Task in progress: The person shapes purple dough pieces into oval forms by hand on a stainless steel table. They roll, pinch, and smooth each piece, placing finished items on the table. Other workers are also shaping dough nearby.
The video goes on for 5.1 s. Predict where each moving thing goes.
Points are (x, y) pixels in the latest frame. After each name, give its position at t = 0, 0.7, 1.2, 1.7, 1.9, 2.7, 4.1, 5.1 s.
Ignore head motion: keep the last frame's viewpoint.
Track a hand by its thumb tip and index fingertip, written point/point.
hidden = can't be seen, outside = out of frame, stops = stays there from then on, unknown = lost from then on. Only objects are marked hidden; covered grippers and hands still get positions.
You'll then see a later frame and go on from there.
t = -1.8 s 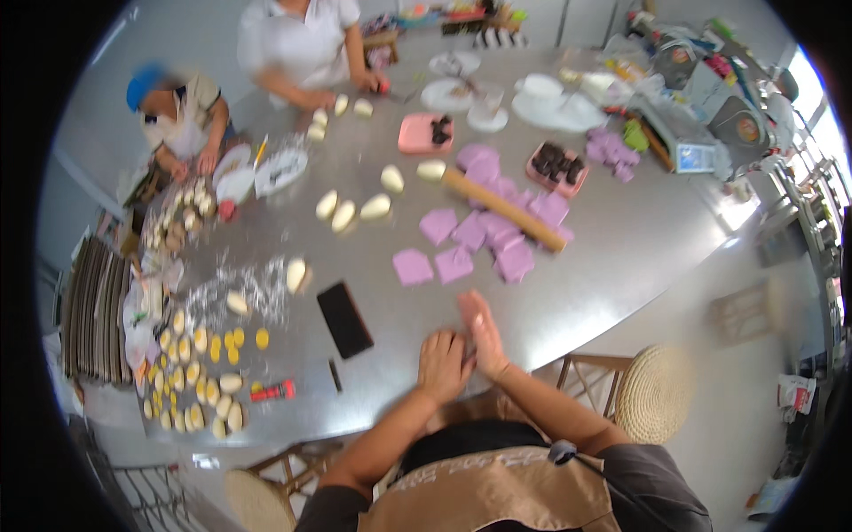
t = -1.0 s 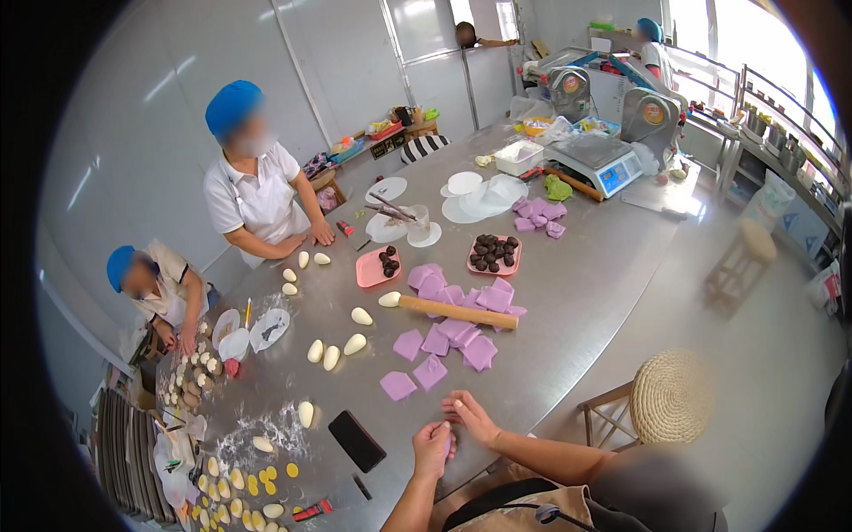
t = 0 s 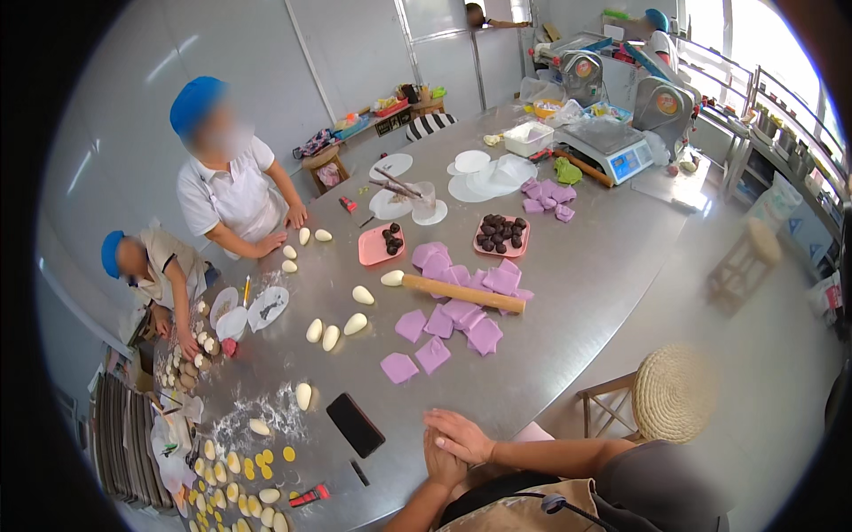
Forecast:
purple dough piece: hidden hidden (438, 435) (409, 410) (399, 400) (364, 365) (360, 371) (360, 371)
purple dough piece: (399, 367) (399, 367) (399, 367) (399, 367) (399, 367) (399, 367) (464, 426) hidden
left hand: (463, 434)/(447, 413) (455, 413)/(432, 389) (401, 415)/(403, 397) (449, 418)/(427, 397) (455, 427)/(434, 404) (374, 369)/(359, 351) (467, 426)/(470, 420) (478, 437)/(472, 432)
right hand: (439, 441)/(427, 420) (429, 415)/(420, 393) (458, 376)/(445, 366) (429, 426)/(417, 405) (435, 441)/(422, 417) (471, 396)/(469, 383) (467, 428)/(464, 412) (453, 408)/(458, 411)

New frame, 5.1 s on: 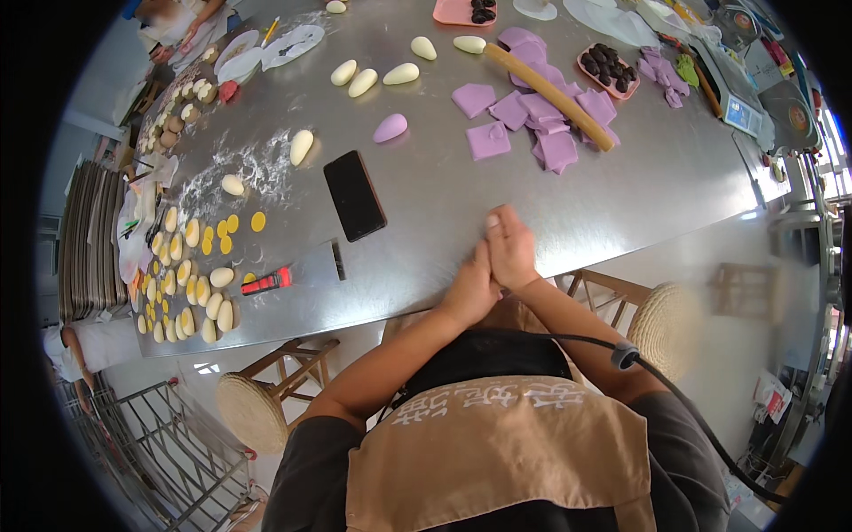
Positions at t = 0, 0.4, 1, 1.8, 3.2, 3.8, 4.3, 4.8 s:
left hand: (497, 265)/(493, 255) (500, 262)/(497, 235) (503, 258)/(491, 239) (502, 257)/(496, 231) (490, 262)/(486, 233) stops
right hand: (489, 217)/(490, 223) (488, 215)/(490, 223) (483, 191)/(489, 201) (492, 190)/(494, 197) (478, 205)/(482, 215) (483, 191)/(482, 198) (481, 207)/(481, 215) (481, 203)/(483, 210)

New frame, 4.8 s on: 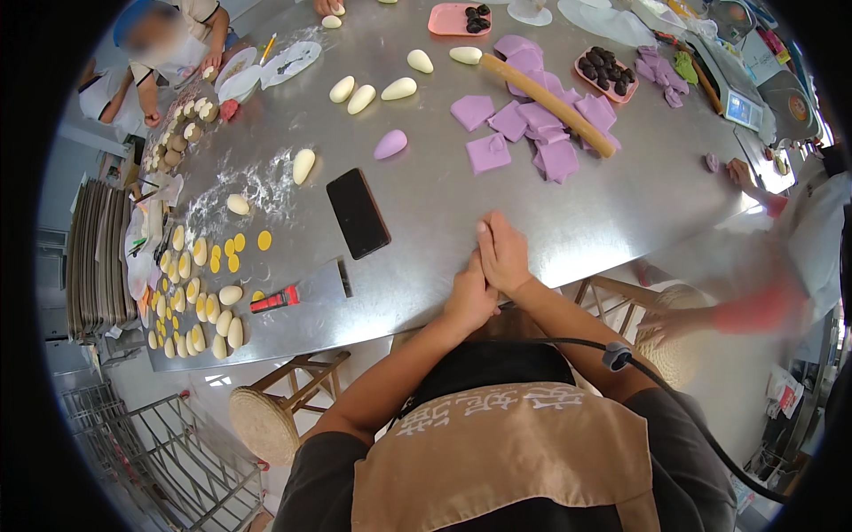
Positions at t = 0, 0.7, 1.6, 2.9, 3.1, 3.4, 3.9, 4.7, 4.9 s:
left hand: (496, 276)/(491, 250) (499, 274)/(491, 246) (496, 277)/(488, 248) (494, 275)/(488, 247) (491, 276)/(485, 246) (494, 272)/(484, 242) (479, 204)/(462, 178) (486, 213)/(479, 185) (492, 274)/(487, 239)
right hand: (482, 218)/(485, 224) (482, 219)/(483, 226) (478, 222)/(482, 226) (482, 213)/(484, 212) (478, 222)/(479, 222) (477, 211)/(479, 213) (514, 203)/(514, 197) (523, 223)/(526, 218) (524, 223)/(526, 218)

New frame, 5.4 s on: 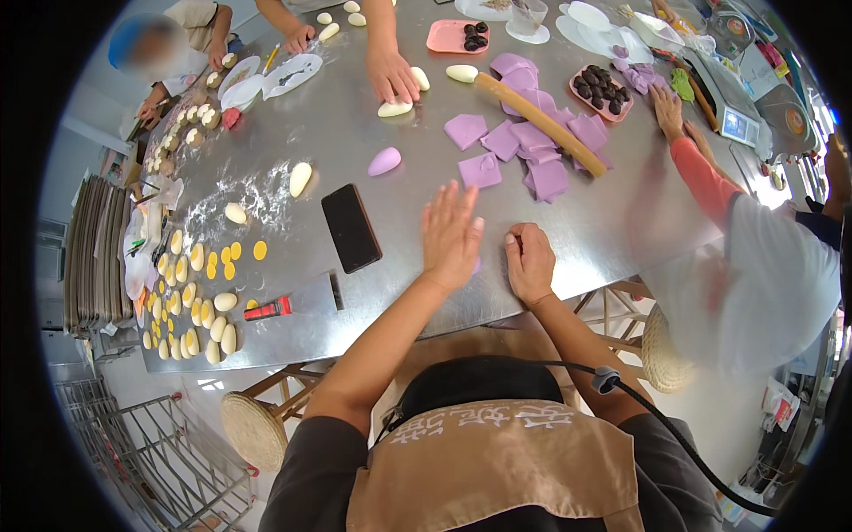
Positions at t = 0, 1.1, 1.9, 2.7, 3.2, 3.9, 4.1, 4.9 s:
purple dough piece: (475, 265) (479, 264) hidden hidden (458, 266) hidden hidden (447, 270)
left hand: (482, 233)/(475, 198) (471, 240)/(470, 215) (465, 268)/(453, 235) (465, 232)/(452, 202) (448, 232)/(442, 208) (458, 258)/(444, 222) (455, 263)/(439, 230) (441, 244)/(458, 250)
right hand: (512, 239)/(514, 234) (486, 243)/(491, 225) (448, 273)/(451, 232) (445, 235)/(453, 192) (476, 218)/(467, 191) (438, 269)/(433, 229) (441, 265)/(438, 224) (509, 223)/(503, 205)

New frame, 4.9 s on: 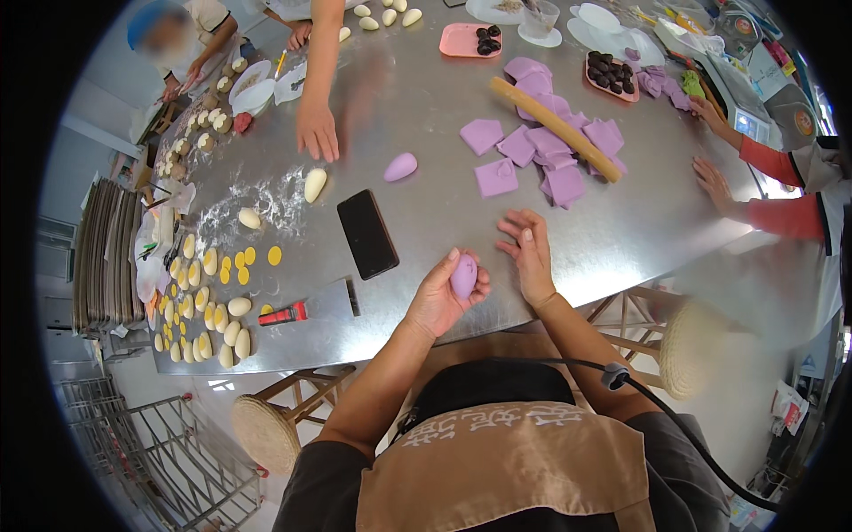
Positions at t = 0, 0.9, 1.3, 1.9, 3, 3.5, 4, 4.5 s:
purple dough piece: (463, 277) (483, 271) (486, 271) (371, 152) (357, 157) stops
red-handled metal scraper: (306, 310) (306, 310) (306, 310) (306, 310) (332, 280) (298, 253) (283, 191) (333, 191)
bunch of yellow dough discs: (245, 263) (245, 263) (245, 263) (245, 263) (245, 263) (254, 255) (280, 184) (357, 41)
left hand: (457, 251)/(474, 257) (497, 283)/(493, 259) (495, 271)/(485, 244) (379, 164)/(362, 142) (328, 308)/(335, 300) (253, 244)/(248, 247) (246, 199)/(237, 191) (276, 287)/(259, 278)
right hand: (524, 229)/(518, 210) (508, 243)/(502, 223) (510, 240)/(504, 221) (503, 245)/(501, 227) (346, 306)/(349, 295) (329, 261)/(305, 249) (308, 202)/(291, 183) (372, 198)/(353, 179)

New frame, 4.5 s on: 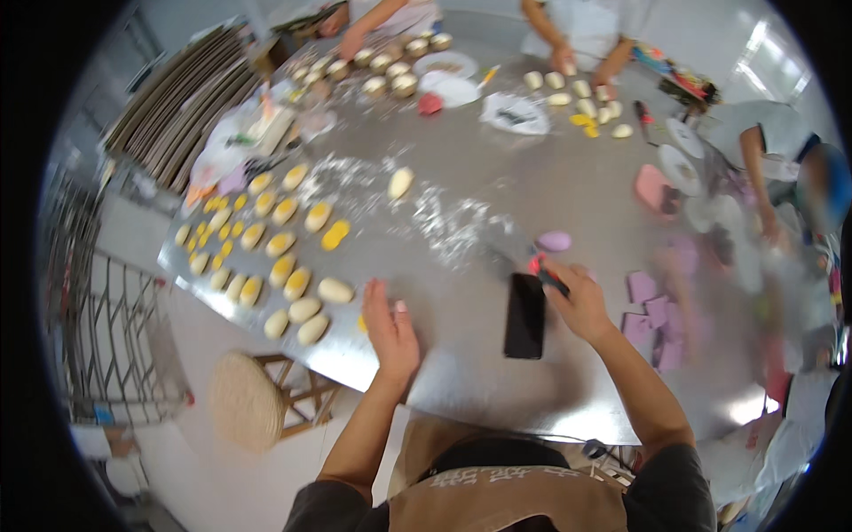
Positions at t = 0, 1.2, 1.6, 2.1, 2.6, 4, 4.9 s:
red-handled metal scraper: (531, 262) (515, 243) (462, 281) (558, 202) (391, 253) (434, 298) (425, 278)
yellow dough disc: (362, 323) (362, 323) (444, 251) (590, 139) stops
left hand: (407, 304)/(389, 280) (396, 252)/(388, 235) (441, 253)/(437, 240) (371, 231)/(354, 219) (361, 231)/(348, 223) (413, 353)/(404, 334) (436, 365)/(435, 349)
right hand: (554, 289)/(548, 261) (541, 272)/(532, 243) (482, 312)/(470, 286) (569, 233)/(569, 206) (421, 274)/(405, 251) (458, 325)/(457, 295) (627, 329)/(628, 313)

